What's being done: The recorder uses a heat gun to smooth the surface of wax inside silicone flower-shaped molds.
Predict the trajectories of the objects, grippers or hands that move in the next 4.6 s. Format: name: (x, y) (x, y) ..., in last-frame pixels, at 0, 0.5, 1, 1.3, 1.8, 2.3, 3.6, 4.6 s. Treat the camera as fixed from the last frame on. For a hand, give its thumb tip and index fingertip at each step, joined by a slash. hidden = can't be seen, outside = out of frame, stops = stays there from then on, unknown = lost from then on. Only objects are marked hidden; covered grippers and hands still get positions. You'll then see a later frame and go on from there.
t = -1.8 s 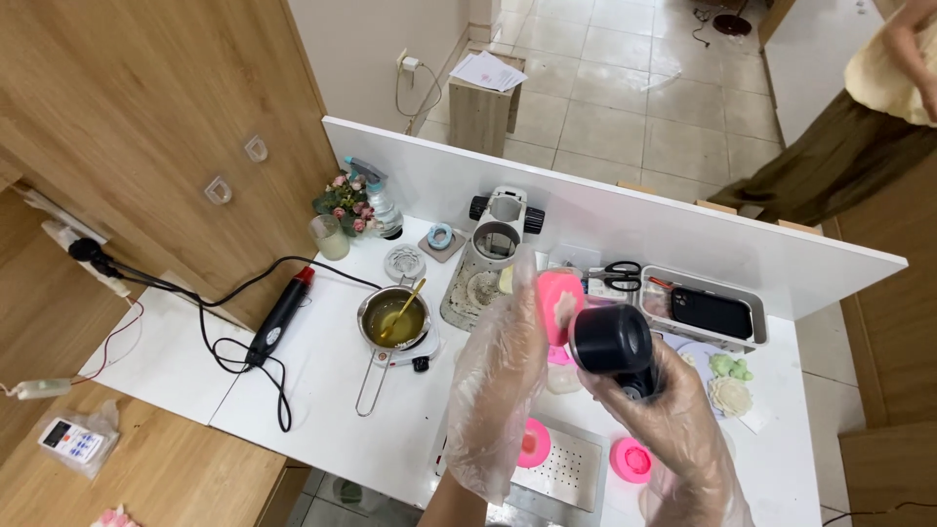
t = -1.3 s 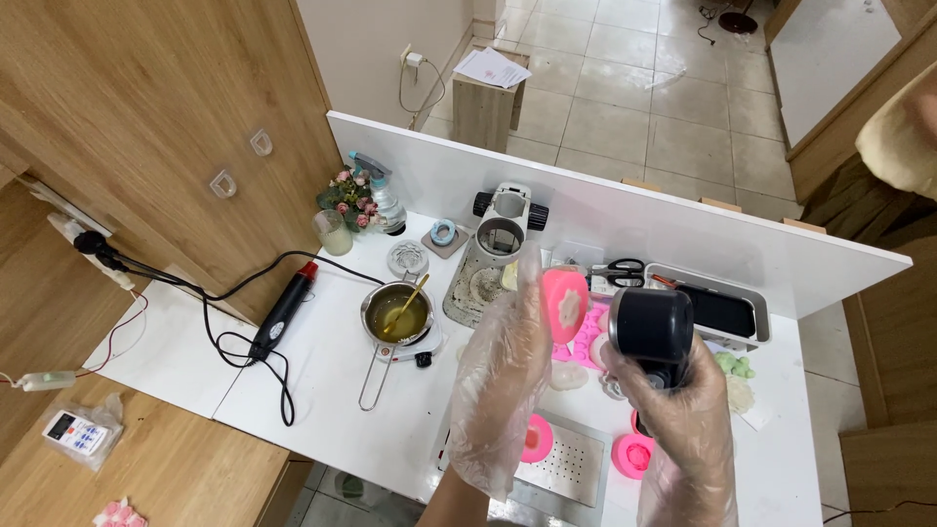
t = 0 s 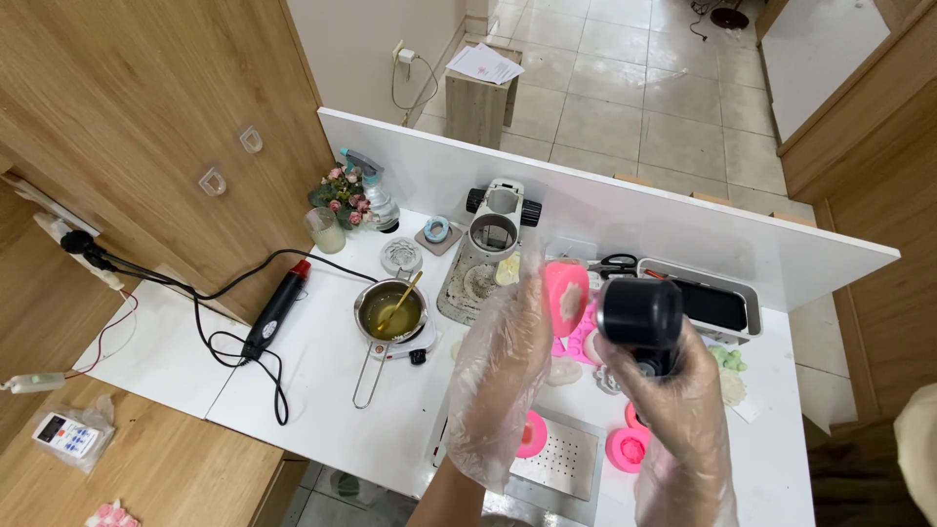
left hand: (528, 265)/(566, 280) (530, 266)/(562, 290) (533, 271)/(559, 281) (534, 264)/(574, 304) (550, 274)/(564, 272) (543, 257)/(576, 322) (539, 267)/(570, 306) (543, 278)/(576, 291)

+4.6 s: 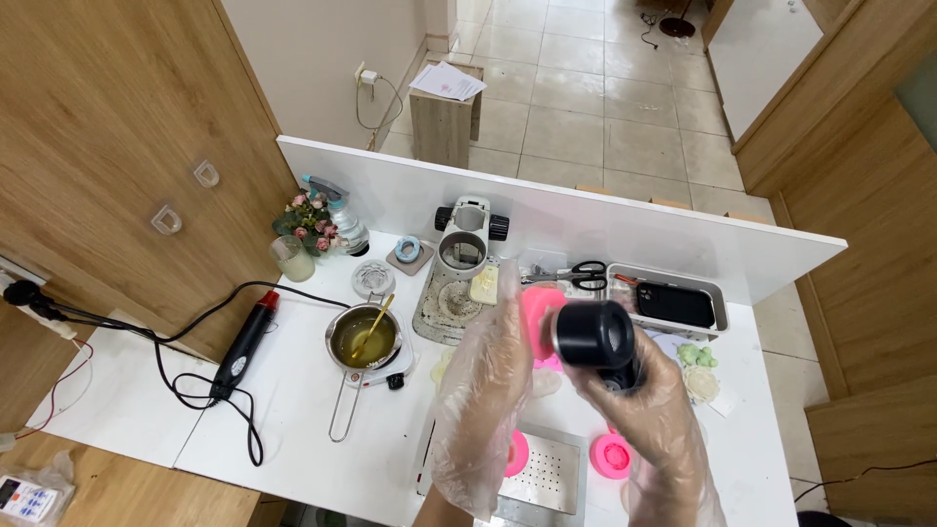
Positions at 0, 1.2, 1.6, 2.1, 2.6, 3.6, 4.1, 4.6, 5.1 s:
black handheld blower fan: (599, 347) (612, 358) (607, 356) (603, 361) (588, 361) (602, 345) (616, 337) (612, 339) (594, 354)
left hand: (503, 298)/(541, 305) (514, 317)/(515, 305) (538, 337)/(514, 282) (508, 321)/(514, 288) (503, 314)/(514, 276) (505, 305)/(536, 288) (504, 308)/(528, 293) (513, 321)/(522, 302) (495, 291)/(540, 316)
right hand: (572, 362)/(589, 323) (588, 376)/(604, 332) (581, 381)/(595, 339) (581, 378)/(596, 336) (569, 374)/(583, 338) (578, 368)/(593, 330) (581, 367)/(598, 329) (579, 364)/(599, 328) (570, 375)/(586, 333)

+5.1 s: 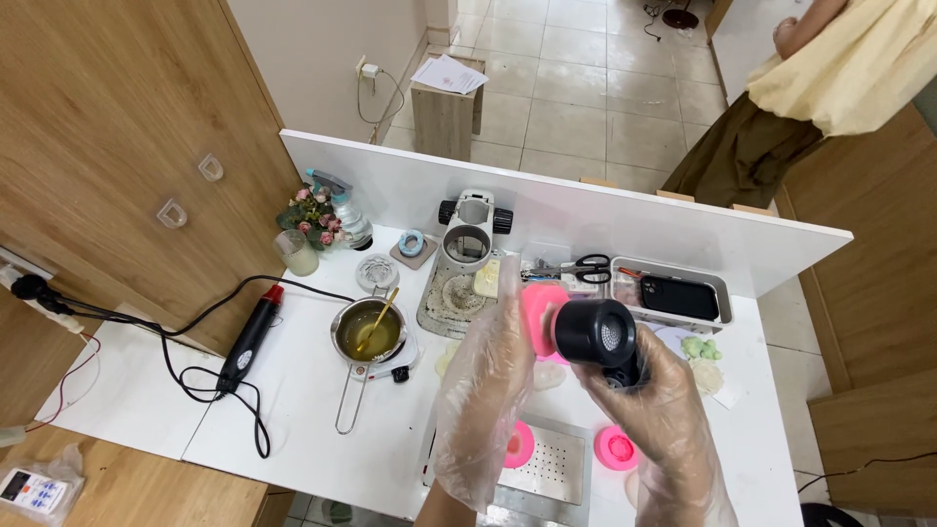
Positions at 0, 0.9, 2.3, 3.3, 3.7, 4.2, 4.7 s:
black handheld blower fan: (600, 343) (623, 347) (610, 334) (611, 338) (602, 350) stops
left hand: (503, 278)/(547, 304) (523, 299)/(544, 302) (514, 296)/(523, 282) (566, 351)/(520, 269) (525, 306)/(521, 263) (528, 317)/(520, 283) (507, 292)/(526, 301)

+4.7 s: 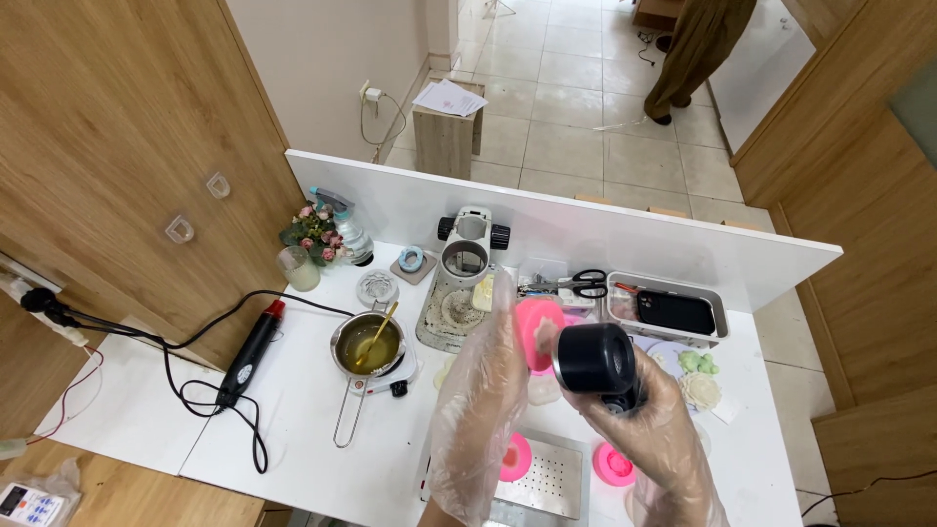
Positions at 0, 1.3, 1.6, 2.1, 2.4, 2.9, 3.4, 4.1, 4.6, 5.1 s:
black handheld blower fan: (600, 369) (599, 364) (616, 357) (614, 364) (609, 361) (604, 367) (606, 368) (608, 358) (642, 364) (647, 371)
left hand: (501, 309)/(520, 317) (503, 303)/(529, 322) (513, 322)/(512, 285) (508, 308)/(530, 312) (527, 346)/(512, 287) (512, 313)/(519, 296) (522, 331)/(518, 299) (508, 295)/(548, 319) (540, 324)/(561, 313) (559, 341)/(562, 315)
right hand: (573, 386)/(587, 348) (573, 387)/(587, 346) (581, 380)/(594, 346) (584, 381)/(602, 338) (576, 380)/(593, 346) (575, 378)/(593, 350) (577, 377)/(594, 347) (572, 376)/(590, 343) (597, 376)/(618, 349) (603, 382)/(625, 360)

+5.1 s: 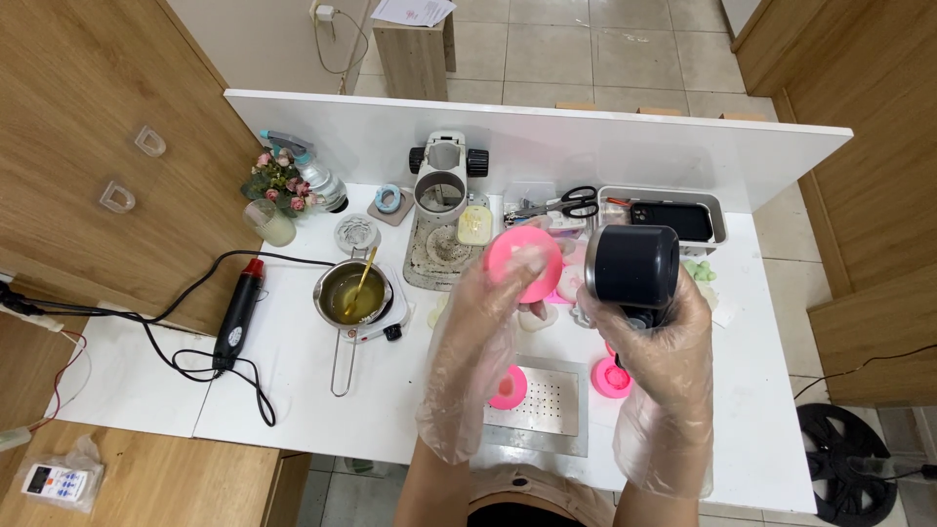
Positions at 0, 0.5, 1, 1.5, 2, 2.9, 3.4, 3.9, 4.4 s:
round pink silicone flower mold with white wax: (524, 263) (516, 267) (505, 302) (504, 353) (503, 356) (503, 352) (506, 338) (508, 340) (525, 359)
black handheld blower fan: (634, 280) (600, 284) (584, 334) (559, 363) (558, 358) (561, 366) (564, 366) (567, 355) (587, 349)
left hand: (533, 258)/(539, 229) (536, 261)/(537, 237) (522, 297)/(524, 281) (516, 344)/(525, 335) (519, 347)/(522, 337) (504, 343)/(510, 337) (489, 329)/(502, 321) (477, 333)/(503, 328) (508, 348)/(512, 342)
right hand: (587, 297)/(609, 270) (567, 303)/(585, 268) (563, 354)/(576, 323) (542, 386)/(552, 360) (538, 379)/(553, 359) (541, 385)/(555, 364) (543, 386)/(558, 365) (543, 370)/(554, 354) (552, 353)/(559, 354)

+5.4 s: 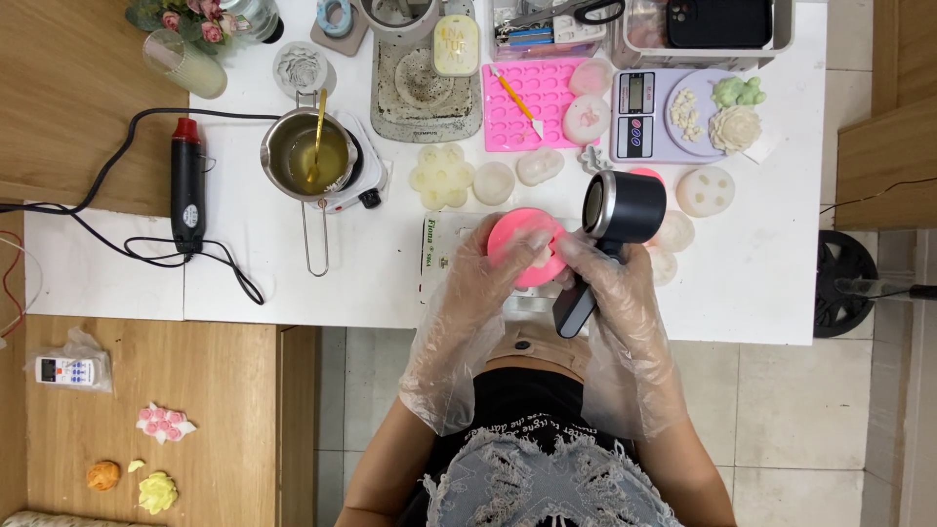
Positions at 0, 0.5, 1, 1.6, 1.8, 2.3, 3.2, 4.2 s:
round pink silicone flower mold with white wax: (527, 246) (534, 237) (546, 244) (528, 221) (529, 224) (537, 207) (545, 198) (555, 223)
black handheld blower fan: (616, 228) (618, 227) (624, 213) (612, 210) (605, 201) (614, 197) (624, 202) (632, 217)
left hand: (536, 235)/(537, 223) (509, 222)/(518, 212) (526, 207)/(551, 205) (501, 204)/(526, 203) (497, 188)/(536, 181) (496, 182)/(520, 195) (510, 206)/(508, 170) (520, 197)/(550, 161)
right hand: (565, 245)/(570, 246) (569, 236)/(577, 234) (575, 230)/(574, 227) (563, 217)/(565, 225) (560, 208)/(566, 216) (566, 201)/(570, 215) (579, 202)/(575, 215) (589, 216)/(586, 221)

